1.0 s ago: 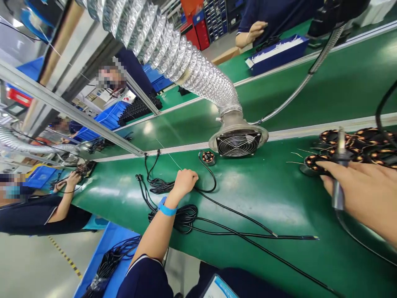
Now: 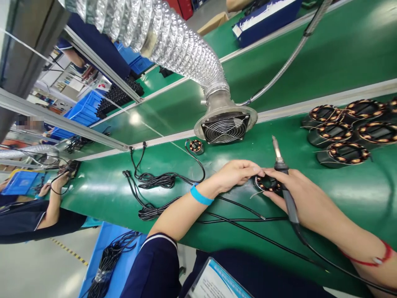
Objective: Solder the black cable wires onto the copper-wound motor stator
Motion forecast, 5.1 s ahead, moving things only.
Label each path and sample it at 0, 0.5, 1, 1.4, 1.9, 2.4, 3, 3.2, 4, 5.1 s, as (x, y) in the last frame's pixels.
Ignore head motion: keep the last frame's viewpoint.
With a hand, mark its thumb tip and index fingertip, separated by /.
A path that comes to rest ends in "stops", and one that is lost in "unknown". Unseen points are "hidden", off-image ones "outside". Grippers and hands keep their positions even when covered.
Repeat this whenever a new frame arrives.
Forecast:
soldering iron: (286, 190) (286, 188) (288, 188) (299, 187) (332, 199) (312, 193) (301, 197) (301, 190) (316, 204) (310, 191)
copper-wound motor stator: (267, 183) (268, 183) (269, 180) (276, 178) stops
bundled black power cable: (185, 179) (185, 179) (185, 179) (188, 182) (192, 184) (191, 187) (190, 186) (190, 188) stops
thin silver solder wire: (167, 139) (159, 141) (157, 144) (162, 144) (173, 133) (169, 139) (164, 141) (165, 140) (174, 145) (177, 146)
left hand: (261, 167)/(258, 176) (257, 182)/(256, 188) (256, 189)/(256, 196) (252, 213)/(249, 205) (264, 192)/(256, 196) (255, 187)/(250, 174) (269, 194)/(259, 192) (258, 183)/(254, 183) (253, 172)/(250, 175) (254, 170)/(250, 174)
right hand: (266, 187)/(260, 172) (267, 186)/(261, 171) (268, 185)/(263, 170) (277, 184)/(271, 165) (287, 189)/(292, 169) (270, 184)/(280, 164) (266, 188)/(271, 172) (271, 182)/(278, 164) (297, 198)/(296, 193) (287, 189)/(287, 172)

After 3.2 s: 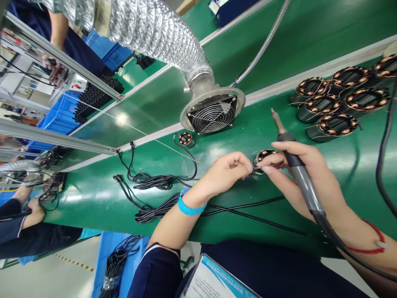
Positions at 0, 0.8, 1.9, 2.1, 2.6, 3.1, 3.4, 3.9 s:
soldering iron: (298, 169) (313, 181) (306, 169) (308, 160) (289, 160) (283, 162) (295, 160) (317, 202)
thin silver solder wire: (149, 137) (160, 141) (164, 141) (163, 141) (160, 139) (162, 128) (159, 137) (168, 142)
left hand: (253, 168)/(249, 169) (247, 157)/(243, 161) (247, 155)/(244, 160) (248, 155)/(245, 160) (247, 156)/(247, 159) (251, 161)/(248, 164) (247, 163)/(245, 165) (250, 167)/(247, 169)
right hand: (266, 165)/(271, 145) (293, 178)/(292, 173) (283, 170)/(281, 152) (280, 159)/(279, 133) (264, 159)/(267, 138) (258, 159)/(260, 139) (272, 157)/(273, 135) (293, 195)/(296, 195)

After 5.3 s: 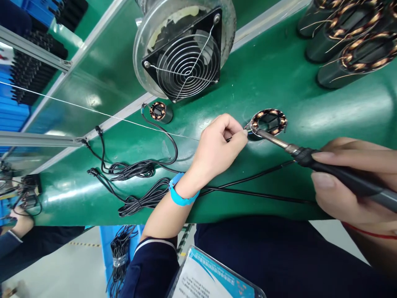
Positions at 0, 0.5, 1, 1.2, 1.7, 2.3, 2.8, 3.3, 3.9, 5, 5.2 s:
soldering iron: (332, 170) (331, 162) (316, 134) (305, 135) (297, 135) (294, 136) (291, 119) (351, 169) (338, 179) (314, 136) (296, 134)
thin silver solder wire: (124, 120) (126, 120) (123, 119) (121, 119) (120, 102) (120, 107) (121, 116) (127, 125) (135, 130) (131, 127) (131, 127)
left hand: (243, 133)/(238, 139) (244, 133)/(239, 138) (242, 133)/(238, 138) (243, 133)/(239, 138) (247, 133)/(246, 139) (235, 133)/(243, 137) (238, 133)/(243, 135) (242, 138)/(246, 142) (241, 141)/(246, 146) (241, 138)/(244, 143) (241, 138)/(245, 143)
right hand: (298, 173)/(311, 156) (295, 160)/(302, 154) (272, 132)/(276, 95) (267, 133)/(272, 96) (258, 134)/(266, 99) (275, 135)/(255, 112) (261, 121)/(260, 89) (305, 161)/(312, 150) (304, 173)/(303, 179) (273, 130)/(262, 107) (264, 132)/(258, 108)

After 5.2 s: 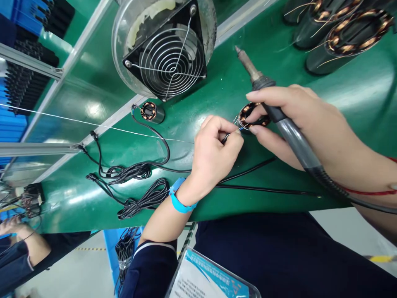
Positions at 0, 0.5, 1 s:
soldering iron: (284, 124) (273, 124) (275, 128)
copper-wound motor stator: (253, 116) (252, 119) (253, 128)
bundled black power cable: (168, 170) (159, 167) (163, 166)
thin silver solder wire: (118, 129) (103, 124) (109, 123)
left hand: (231, 133)/(235, 137) (226, 130)/(221, 134) (247, 126)/(233, 135)
right hand: (252, 125)/(244, 100) (247, 126)/(236, 103) (246, 132)/(237, 112)

